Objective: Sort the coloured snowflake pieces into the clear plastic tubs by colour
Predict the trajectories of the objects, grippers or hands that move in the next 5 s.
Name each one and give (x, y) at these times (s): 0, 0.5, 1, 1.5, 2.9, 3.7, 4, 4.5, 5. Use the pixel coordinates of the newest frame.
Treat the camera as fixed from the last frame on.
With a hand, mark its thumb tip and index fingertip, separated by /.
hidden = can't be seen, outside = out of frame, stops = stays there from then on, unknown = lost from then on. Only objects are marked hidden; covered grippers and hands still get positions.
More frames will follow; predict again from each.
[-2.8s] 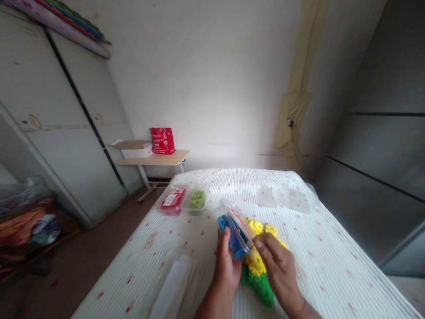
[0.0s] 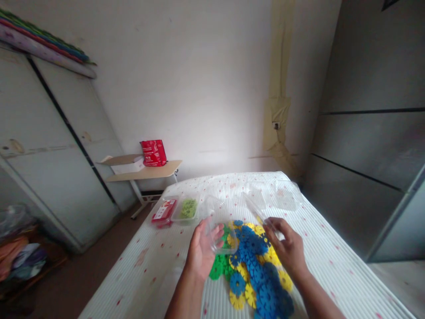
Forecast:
clear plastic tub (blue set): (221, 230) (227, 203) (232, 200) (236, 198) stops
clear labelled lid (blue set): (256, 213) (276, 208) (274, 209) (278, 208) (167, 301) (160, 312) (161, 312) (137, 310) (138, 298)
left hand: (204, 221)/(211, 217) (216, 197)/(223, 200) unknown
right hand: (267, 228)/(268, 226) (289, 219)/(291, 220) (289, 221)/(292, 221) (294, 220)/(300, 220) (193, 255)/(192, 248) (178, 267)/(172, 265) (176, 289)/(177, 259) (162, 275)/(162, 257) (192, 219)/(186, 218)

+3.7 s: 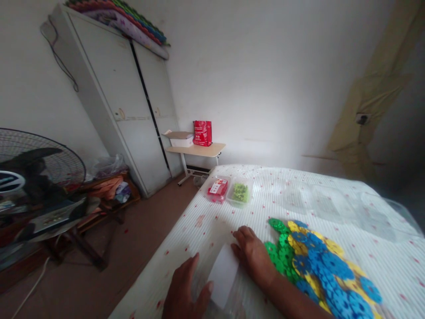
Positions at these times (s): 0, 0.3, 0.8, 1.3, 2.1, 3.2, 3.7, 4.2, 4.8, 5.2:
clear labelled lid (blue set): (223, 276) (223, 276) (203, 263) (204, 253) stops
clear plastic tub (lime set): (240, 194) (240, 194) (240, 194) (240, 191) (280, 237) (285, 246) (301, 251) (286, 241) (271, 230) (262, 198)
plain clear lid (lime set): (240, 191) (240, 191) (240, 191) (240, 188) (289, 235) (338, 254) (378, 251) (377, 246) (372, 235) (380, 239)
bunch of lime green snowflake pieces: (240, 193) (240, 193) (240, 193) (240, 190) (279, 235) (292, 245) (312, 252) (333, 263) (337, 277) (337, 277)
left hand: (202, 282)/(196, 257) (213, 300)/(210, 260) (204, 302)/(197, 260) (197, 292)/(193, 257) (271, 227)/(282, 224) (270, 238)/(279, 236) (299, 235)/(287, 219) (287, 230)/(269, 211) (272, 223)/(260, 205) (257, 196)/(262, 195)
right hand: (237, 244)/(231, 239) (235, 262)/(234, 236) (222, 244)/(221, 228) (247, 203)/(240, 200) (317, 277)/(309, 261) (371, 274)/(362, 275) (413, 275)/(405, 277) (409, 276)/(403, 276) (404, 276)/(394, 273) (412, 278)/(400, 274)

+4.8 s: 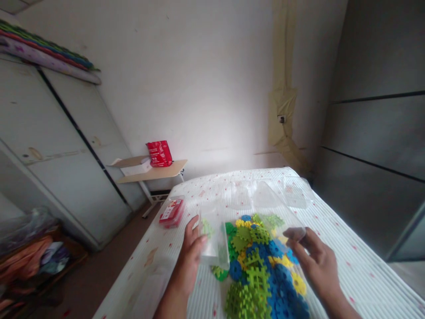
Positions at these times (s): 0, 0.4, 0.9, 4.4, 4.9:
clear plastic tub (lime set): (213, 239) (209, 209) (232, 225) (225, 197) (225, 197)
plain clear lid (lime set): (278, 213) (282, 214) (295, 209) (196, 275) (144, 303)
left hand: (204, 234)/(199, 218) (201, 209)/(205, 206) (226, 219)/(224, 207) (114, 294)/(126, 284) outside/(121, 303)
right hand: (289, 239)/(288, 238) (293, 239)/(291, 238) (303, 235)/(304, 235) (215, 229)/(214, 225) (158, 261)/(162, 269)

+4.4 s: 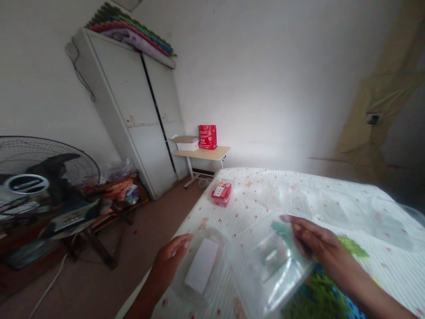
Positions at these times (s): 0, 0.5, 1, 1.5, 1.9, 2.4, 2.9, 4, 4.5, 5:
plain clear lid (lime set): (269, 264) (204, 259) (204, 264) (199, 257) (199, 252) stops
clear plastic tub (red set): (221, 194) (221, 194) (221, 194) (221, 194) (221, 194) (224, 201) (259, 245) (288, 263) (290, 259) (287, 249)
clear labelled lid (red set): (221, 189) (221, 189) (221, 189) (221, 189) (221, 189) (225, 195) (263, 232) (315, 259) (344, 261) (346, 255)
bunch of red snowflake pieces: (221, 194) (221, 194) (221, 194) (221, 194) (221, 194) (222, 201) (258, 248) (296, 264) (315, 272) (318, 274)
left hand: (188, 241)/(192, 237) (181, 264)/(185, 249) (187, 269)/(186, 248) (183, 258)/(184, 243) (174, 251)/(177, 243) (169, 251)/(173, 243) (221, 262)/(235, 252) (310, 272)/(279, 228) (310, 268)/(284, 230) (312, 260)/(278, 221)
right hand: (296, 228)/(284, 222) (214, 230)/(215, 238) (224, 244)/(227, 230) unknown

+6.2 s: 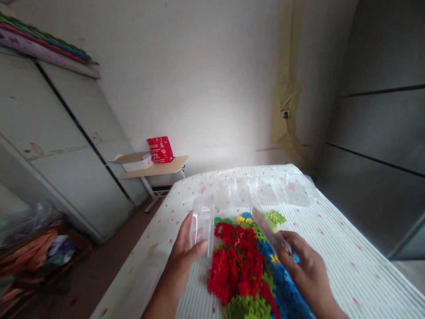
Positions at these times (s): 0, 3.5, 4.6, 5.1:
clear plastic tub (red set): (202, 232) (204, 196) stops
clear labelled lid (red set): (267, 229) hidden (137, 302) (144, 268)
left hand: (203, 237)/(192, 214) (109, 302)/(120, 291) (118, 310)/(122, 291) unknown

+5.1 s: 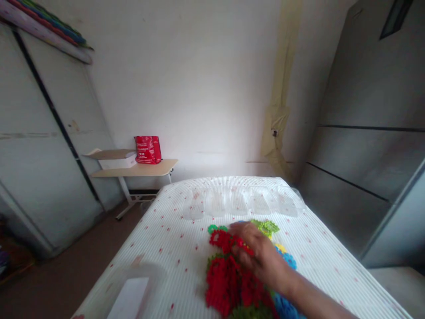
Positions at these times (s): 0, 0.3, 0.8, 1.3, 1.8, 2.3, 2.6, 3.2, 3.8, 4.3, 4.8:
bunch of red snowflake pieces: (232, 279) (232, 279) (232, 279) (232, 279) (232, 279) (232, 279) (232, 279) (232, 279) (246, 267) (240, 267) (231, 254)
right hand: (239, 250)/(229, 234) (298, 216)/(287, 205) (294, 208)/(286, 206) (288, 212)/(273, 202) (275, 208)/(270, 211) (274, 209)/(270, 212) (279, 212)/(267, 207) (281, 250)/(277, 236) (259, 261)/(257, 239) (253, 260)/(246, 244) (241, 264)/(235, 237)

